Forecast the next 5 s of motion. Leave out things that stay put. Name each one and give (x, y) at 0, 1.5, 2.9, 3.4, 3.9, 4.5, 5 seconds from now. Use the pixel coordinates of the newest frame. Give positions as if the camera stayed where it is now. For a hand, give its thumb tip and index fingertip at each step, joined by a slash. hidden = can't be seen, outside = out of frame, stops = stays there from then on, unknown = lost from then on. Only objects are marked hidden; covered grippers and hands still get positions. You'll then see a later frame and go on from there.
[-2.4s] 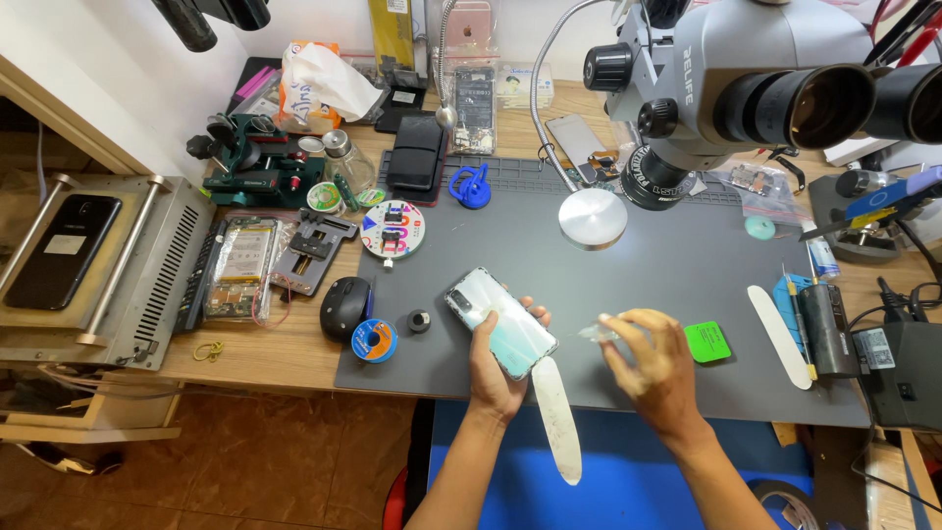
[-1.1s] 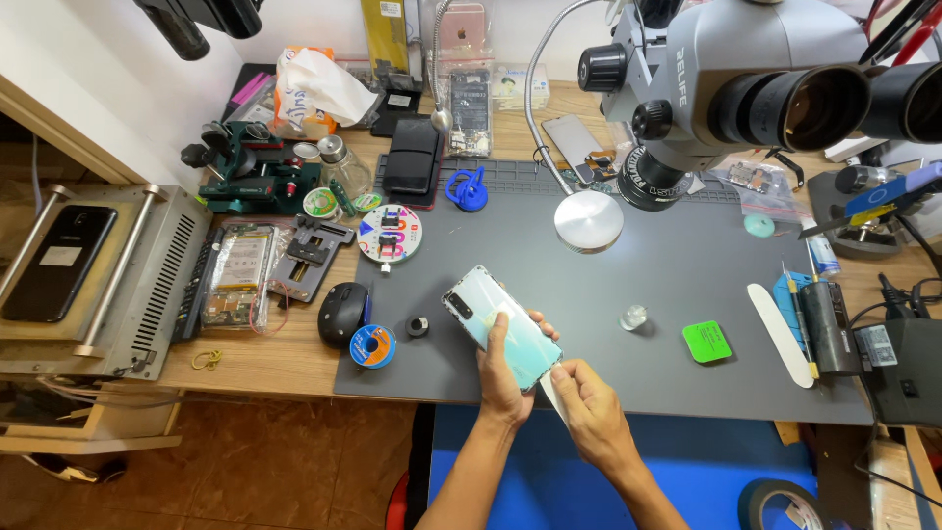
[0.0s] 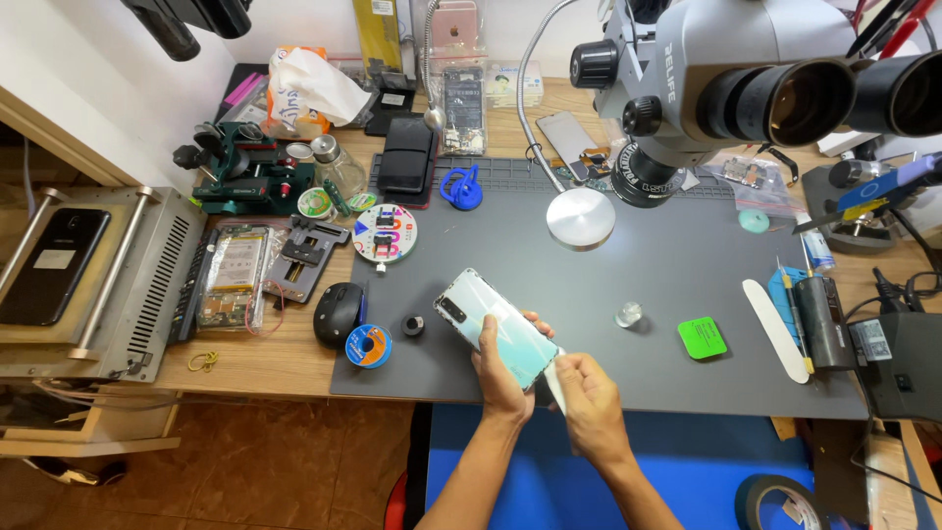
teal and white smartphone: (497, 328) (502, 337) (527, 353) (531, 353) (530, 345) (521, 329) (508, 314)
flat white pry tool: (556, 386) (545, 414) (579, 395) (569, 363) (571, 370) (593, 386) (578, 373)
left hand: (489, 317)/(532, 321) (480, 318)/(526, 301) (494, 321)/(562, 317) (499, 319)/(567, 319) (482, 319)/(553, 330) (506, 323)/(505, 311) (526, 318)/(442, 280)
right hand: (561, 361)/(552, 375) (518, 411)/(523, 402) (563, 352)/(563, 370) (571, 339)/(563, 352) (568, 349)/(566, 364) (562, 377)/(578, 368) (570, 358)/(561, 342)

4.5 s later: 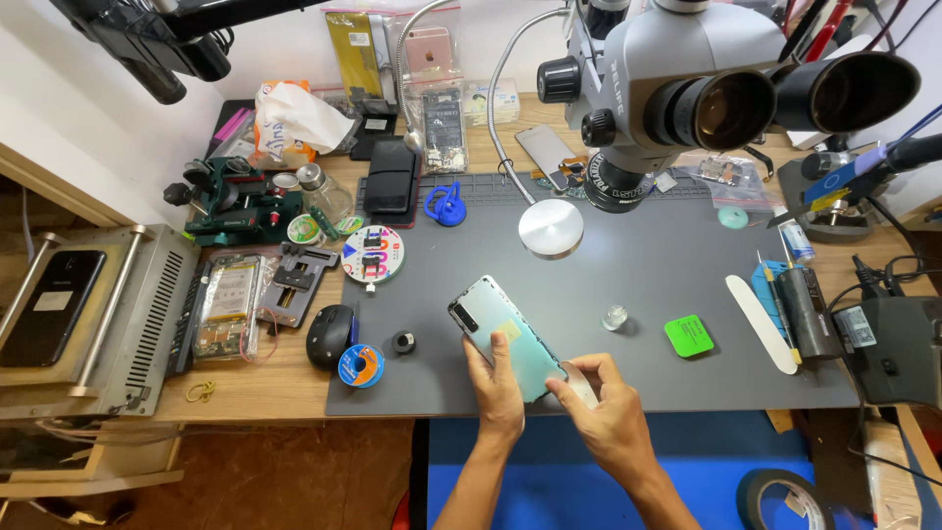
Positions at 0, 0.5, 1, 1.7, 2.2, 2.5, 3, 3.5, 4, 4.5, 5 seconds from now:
teal and white smartphone: (508, 339) (494, 326) (497, 325) (496, 324) (494, 327) (493, 325) (500, 324) (498, 311) (484, 313) stops
flat white pry tool: (583, 390) (566, 378) (548, 366) (540, 370) (601, 393) (586, 391) (560, 370) (542, 369) (520, 377) stops
left hand: (493, 334)/(492, 322) (510, 328)/(428, 296) (514, 332)/(433, 296) (530, 342)/(436, 295) (524, 348)/(436, 292) (524, 350)/(437, 293) (531, 341)/(438, 289) (499, 308)/(497, 278) (467, 299)/(514, 301) (465, 307)/(509, 305) (462, 310)/(510, 305)
right hand: (552, 383)/(567, 374) (557, 364)/(546, 349) (554, 366)/(547, 364) (547, 374)/(541, 370) (600, 377)/(606, 366) (573, 390)/(571, 389) (559, 371)/(557, 369) (545, 359)/(554, 394) (521, 363)/(519, 392) stops

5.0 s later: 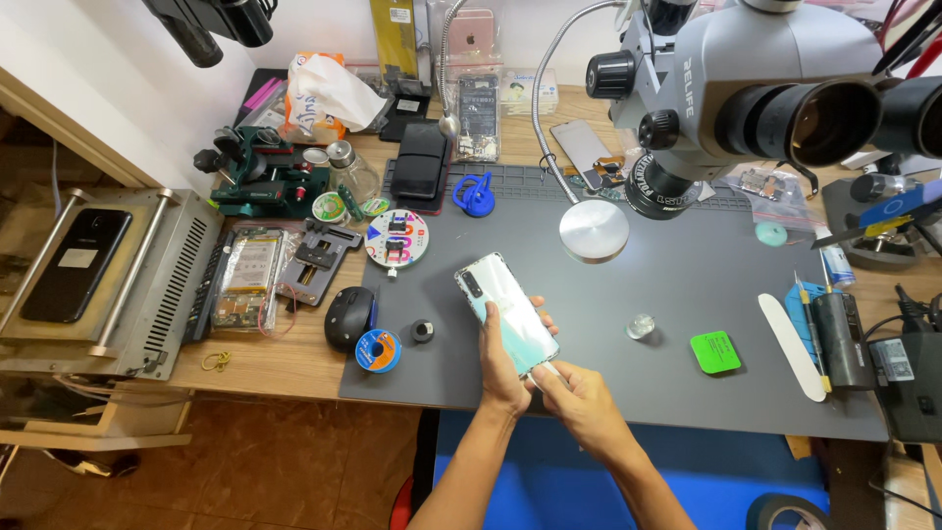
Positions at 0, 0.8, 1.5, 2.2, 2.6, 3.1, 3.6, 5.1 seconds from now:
teal and white smartphone: (506, 314) (500, 317) (509, 316) (499, 322) (495, 325) (495, 321) (518, 323) (551, 360)
flat white pry tool: (542, 374) (572, 404) (566, 409) (536, 385) (535, 388) (533, 389) (591, 379) (611, 355)
left hand: (488, 303)/(536, 302) (472, 306)/(514, 293) (476, 307)/(541, 305) (476, 308)/(509, 283) (472, 312)/(504, 286) (480, 311)/(500, 284) (451, 315)/(490, 296) (565, 393)/(533, 318)
right hand: (538, 368)/(535, 397) (561, 367)/(543, 384) (547, 370)/(536, 409) (535, 377)/(553, 411) (535, 382)/(550, 414) (534, 380)/(549, 418) (586, 350)/(568, 365) (595, 344)/(592, 367)

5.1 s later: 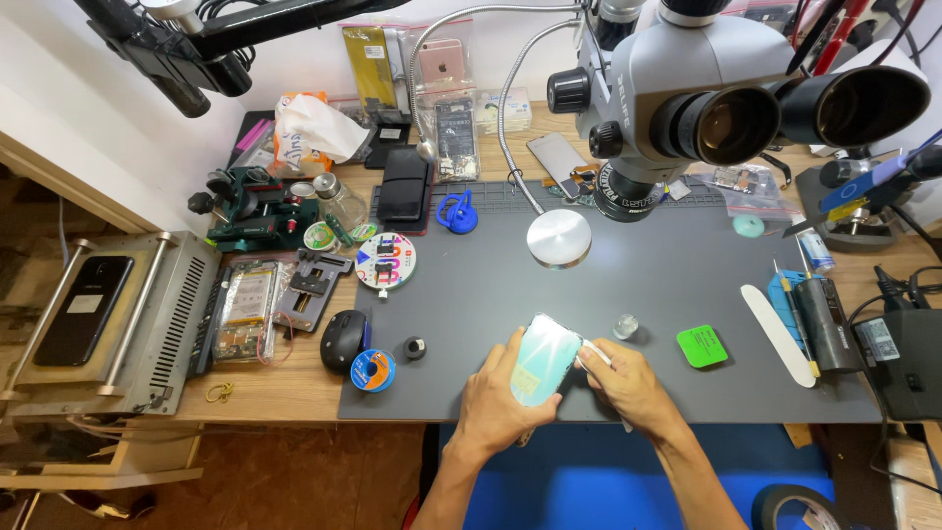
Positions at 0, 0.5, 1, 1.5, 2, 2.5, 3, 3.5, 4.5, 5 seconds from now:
teal and white smartphone: (542, 368) (540, 364) (541, 362) (537, 359) (497, 350) (531, 360) (536, 357) (534, 359) (529, 363) (535, 342)
flat white pry tool: (601, 359) (595, 359) (591, 361) (579, 368) (600, 347) (573, 324) (578, 327) (585, 330) (586, 356) (572, 358)
left hand: (557, 400)/(522, 328) (557, 396)/(516, 326) (559, 395)/(517, 325) (561, 385)/(510, 322) (465, 337)/(507, 331) (545, 371)/(535, 317) (547, 378)/(542, 322) (535, 370)/(532, 325) (511, 371)/(533, 348) (529, 354)/(537, 341)
right hand: (583, 349)/(583, 372) (577, 354)/(576, 378) (575, 356)/(573, 379) (566, 365)/(576, 391) (591, 335)/(572, 341) (545, 336)/(550, 294) (557, 340)/(550, 302) (555, 343)/(553, 309) (547, 357)/(567, 332) (573, 341)/(559, 330)

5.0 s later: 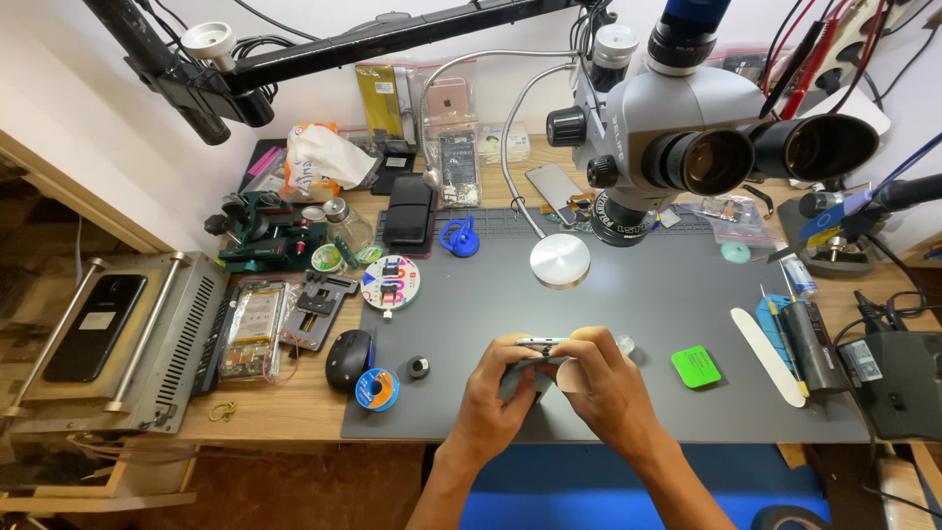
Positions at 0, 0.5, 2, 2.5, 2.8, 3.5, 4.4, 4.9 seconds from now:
teal and white smartphone: (536, 361) (526, 366) (527, 355) (528, 360) (528, 359) (528, 358) (519, 353) (518, 353)
flat white pry tool: (571, 377) (596, 372) (568, 347) (566, 362) (565, 365) (566, 355) (569, 386) (569, 385)
small clear bottle: (626, 346) (626, 346) (626, 346) (626, 346) (626, 346) (626, 346) (626, 346) (596, 346)
left hand: (530, 372)/(537, 359) (517, 348)/(511, 358) (539, 389)/(510, 321) (540, 389)/(512, 324) (540, 388)/(512, 324) (541, 385)/(512, 323) (539, 369)/(500, 314) (538, 370)/(508, 315)
right hand: (572, 361)/(558, 350) (623, 382)/(586, 362) (564, 344)/(558, 366) (556, 360)/(558, 378) (553, 365)/(556, 384) (562, 352)/(554, 371) (582, 365)/(556, 354) (597, 354)/(592, 328)

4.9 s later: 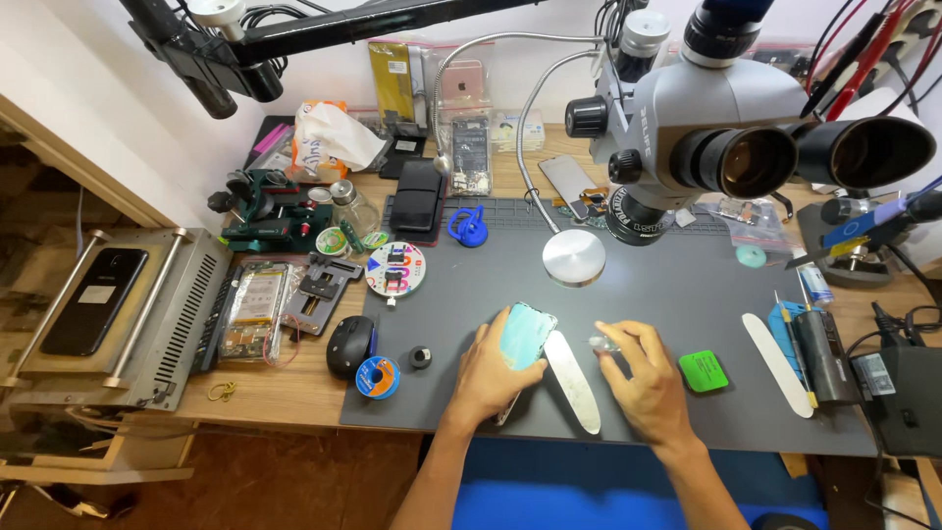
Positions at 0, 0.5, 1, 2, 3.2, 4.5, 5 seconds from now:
small clear bottle: (603, 343) (590, 329) (585, 330) (621, 322) stops
left hand: (543, 364)/(514, 306) (544, 364)/(516, 309) (548, 370)/(512, 310) (549, 366)/(511, 308) (550, 372)/(518, 311) (546, 379)/(515, 313) (548, 384)/(517, 314)
right hand: (604, 351)/(601, 324) (586, 338)/(570, 320) (587, 337)/(568, 327) (603, 338)/(632, 314) (569, 340)/(574, 368) (557, 359)/(553, 378) (550, 370)/(574, 393)

